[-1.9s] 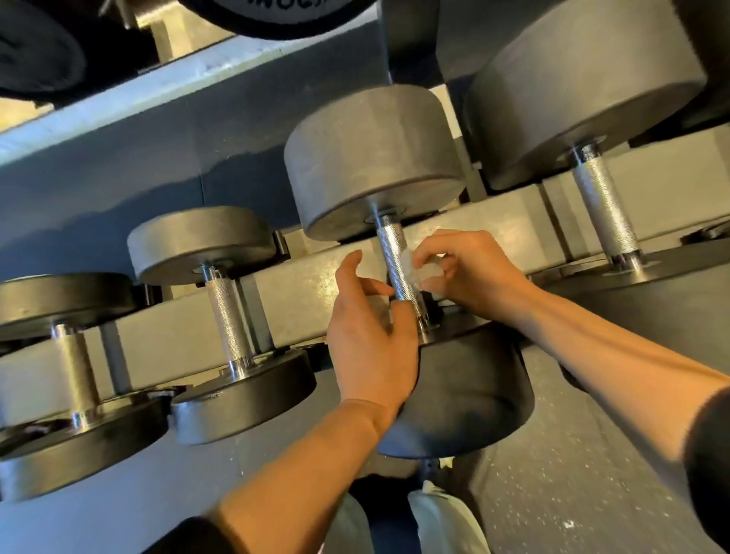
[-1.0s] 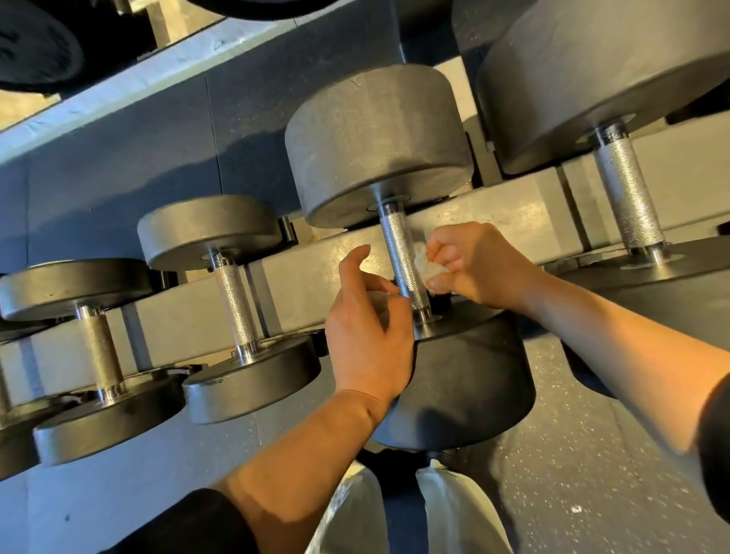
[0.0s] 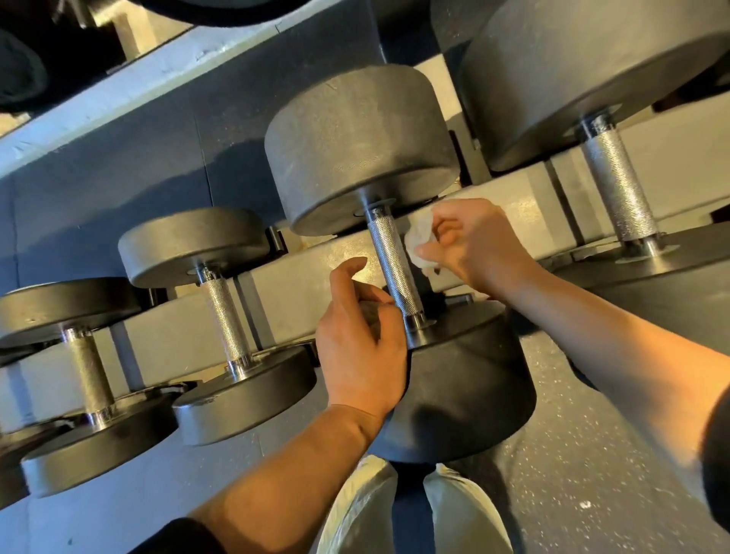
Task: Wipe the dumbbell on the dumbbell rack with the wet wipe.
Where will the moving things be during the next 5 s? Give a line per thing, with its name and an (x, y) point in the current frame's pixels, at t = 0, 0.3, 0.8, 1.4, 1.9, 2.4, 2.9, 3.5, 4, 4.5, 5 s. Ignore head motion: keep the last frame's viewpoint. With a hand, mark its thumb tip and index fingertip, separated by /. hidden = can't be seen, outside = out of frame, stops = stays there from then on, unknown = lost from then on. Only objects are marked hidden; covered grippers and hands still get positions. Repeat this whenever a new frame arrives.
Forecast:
small white wet wipe: (421, 242) (381, 215) (498, 227) (622, 149) (582, 178) (616, 234) (618, 149) (672, 161) (635, 150) (672, 214) (623, 151)
crumpled white wipe wad: (370, 314) (370, 314) hidden hidden (608, 264) (609, 267) (646, 223) (668, 220) (660, 227) (696, 215) (686, 220)
left hand: (384, 299)/(376, 260) (387, 293)/(371, 262) (431, 267)/(411, 221) (618, 244)/(566, 188) (631, 247)/(562, 201) (634, 246)/(569, 204) (675, 209)/(638, 159) (696, 194)/(633, 145) (683, 198)/(633, 152) outside/(657, 153) (725, 198)/(661, 170)
right hand: (413, 245)/(426, 246) (374, 230)/(386, 234) (499, 237)/(505, 229) (630, 154)/(610, 146) (605, 184)/(596, 191) (641, 232)/(618, 229) (632, 157)/(617, 144) (672, 172)/(662, 144) (625, 160)/(626, 148) (665, 213)/(663, 207) (628, 163)/(605, 125)

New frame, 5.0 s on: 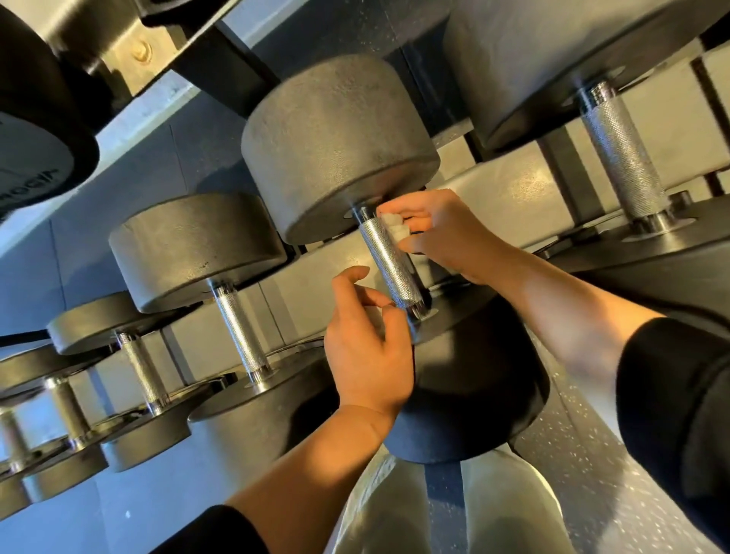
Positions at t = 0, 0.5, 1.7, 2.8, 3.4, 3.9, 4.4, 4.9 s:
small white wet wipe: (396, 230) (428, 281) (640, 133) (629, 193) (653, 160) (659, 100) (658, 152) (655, 138)
crumpled white wipe wad: (375, 320) (376, 322) (528, 241) (595, 244) (659, 184) (665, 193) (674, 193) (698, 184)
left hand: (393, 305)/(374, 270) (392, 302)/(378, 275) (550, 217)/(512, 170) (614, 229)/(569, 192) (710, 148)/(638, 115) (694, 175)/(649, 123) (716, 161)/(663, 123) outside/(697, 114)
right hand: (399, 241)/(379, 208) (431, 287)/(417, 275) (655, 147)/(608, 109) (677, 199)/(618, 197) (659, 197)/(641, 176) (661, 127)/(648, 91) (666, 168)/(647, 138) (666, 138)/(641, 124)

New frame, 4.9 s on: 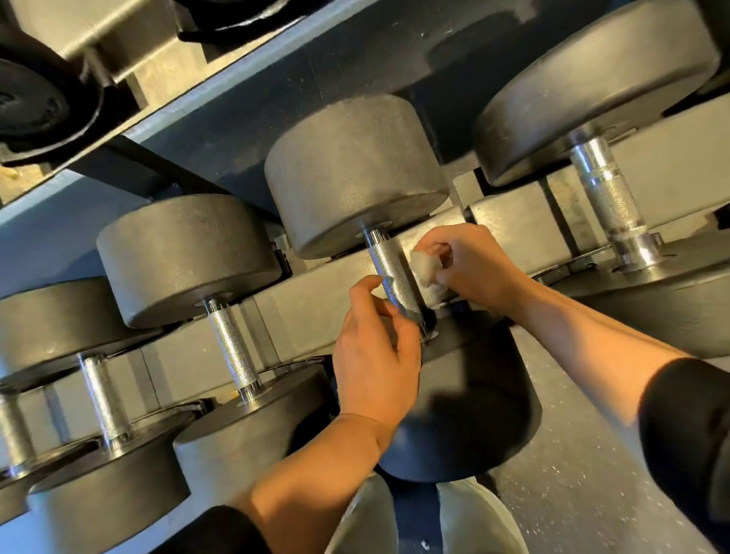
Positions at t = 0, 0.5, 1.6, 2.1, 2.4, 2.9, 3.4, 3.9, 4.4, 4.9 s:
small white wet wipe: (425, 267) (409, 267) (392, 265) (400, 316) (471, 268) (603, 178) (569, 182) (614, 237) (636, 214) (629, 156)
crumpled white wipe wad: (388, 329) (386, 330) (375, 332) (351, 346) (384, 311) (548, 264) (584, 260) (582, 265) (632, 234) (659, 245)
left hand: (406, 313)/(391, 279) (405, 314)/(391, 280) (389, 317)/(361, 287) (367, 332)/(338, 307) (398, 297)/(365, 264) (569, 250)/(530, 213) (603, 244)/(556, 220) (600, 248)/(559, 225) (641, 221)/(641, 189) (682, 208)/(640, 172)
right hand: (433, 268)/(416, 256) (408, 282)/(398, 256) (398, 276)/(388, 252) (397, 322)/(398, 306) (475, 267)/(457, 244) (621, 179)/(602, 154) (592, 187)/(578, 189) (636, 232)/(609, 230) (654, 219)/(631, 214) (643, 163)/(632, 141)

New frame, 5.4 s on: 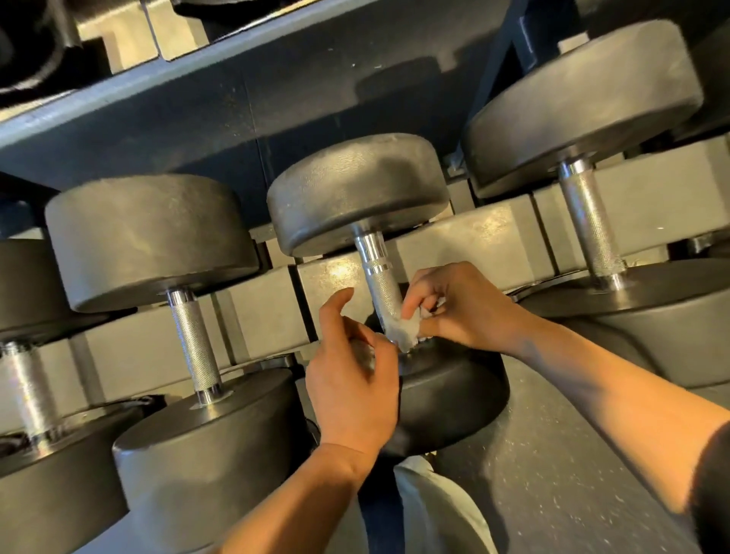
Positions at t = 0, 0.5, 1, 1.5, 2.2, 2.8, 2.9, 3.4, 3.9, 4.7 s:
small white wet wipe: (405, 329) (394, 247) (416, 328) (403, 309) (547, 243) (570, 189) (559, 183) (569, 206) (589, 249) (598, 265)
crumpled white wipe wad: (364, 354) (362, 353) (362, 353) (357, 350) (539, 289) (545, 289) (552, 290) (553, 297) stops
left hand: (376, 327)/(356, 287) (373, 334)/(358, 299) (374, 333)/(359, 304) (370, 333)/(353, 306) (567, 269)/(542, 233) (610, 276)/(534, 235) (626, 285)/(540, 239) (638, 295)/(547, 247) (638, 298)/(537, 247) (638, 301)/(539, 244)
right hand: (414, 330)/(399, 320) (392, 257)/(388, 237) (420, 342)/(412, 318) (398, 312)/(401, 300) (543, 264)/(538, 236) (581, 198)/(567, 174) (582, 197)/(562, 186) (576, 209)/(574, 207) (601, 248)/(590, 234) (618, 270)/(610, 263)

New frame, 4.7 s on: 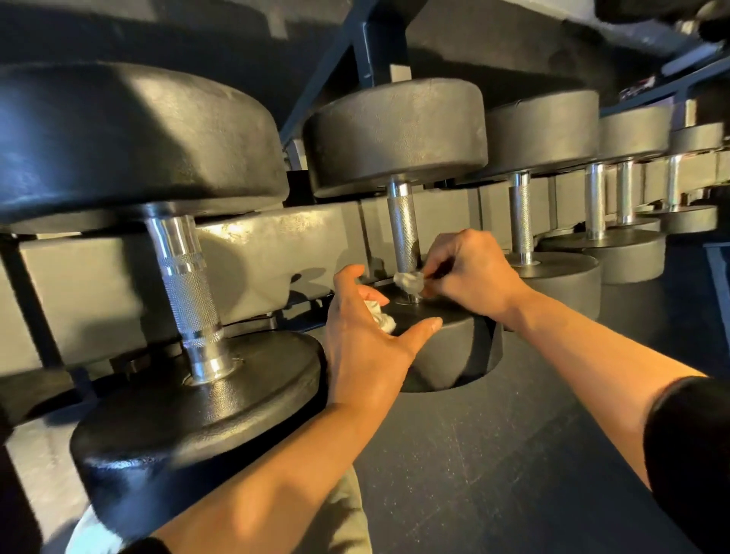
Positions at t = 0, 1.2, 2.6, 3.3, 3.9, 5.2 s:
small white wet wipe: (409, 282) (427, 276) (430, 274) (418, 266) (512, 229) (521, 219)
crumpled white wipe wad: (380, 316) (444, 293) (437, 293) (492, 265) (537, 242) (523, 262)
left hand: (441, 320)/(372, 259) (472, 276)/(434, 232) (459, 278)/(427, 251) (457, 278)/(427, 247) (546, 236)/(540, 201) (541, 258)/(515, 224)
right hand: (421, 288)/(418, 282) (426, 282)/(426, 272) (430, 271)/(432, 270) (416, 267)/(416, 261) (514, 242)/(504, 227) (543, 248)/(511, 241)

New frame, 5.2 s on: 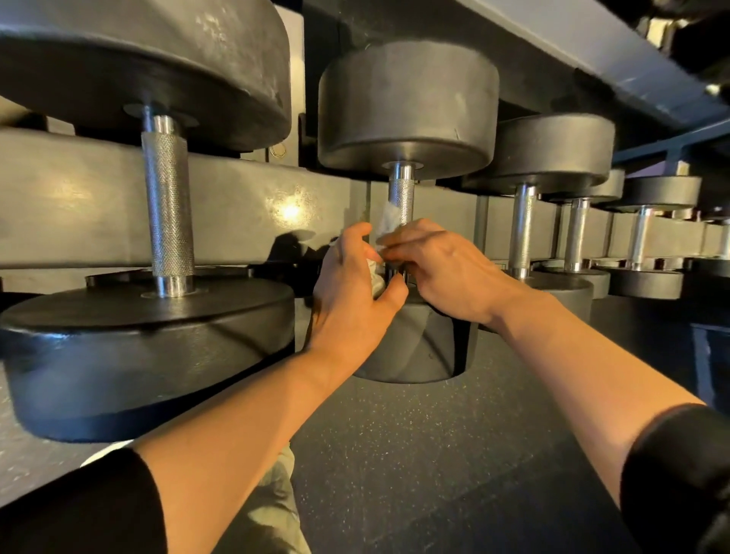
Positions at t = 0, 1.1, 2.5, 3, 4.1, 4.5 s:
small white wet wipe: (390, 223) (406, 275) (432, 249) (414, 198) (418, 252) (514, 232)
crumpled white wipe wad: (375, 278) (366, 281) (436, 271) (443, 271) (435, 270) (488, 243)
left hand: (399, 276)/(372, 225) (391, 272)/(377, 243) (447, 263)/(453, 239) (459, 264)/(453, 240) (457, 265)/(442, 212) (516, 254)/(497, 215)
right hand: (412, 266)/(378, 251) (411, 280)/(398, 279) (432, 249)/(433, 253) (414, 208)/(413, 183) (413, 259)/(411, 247) (507, 232)/(514, 220)

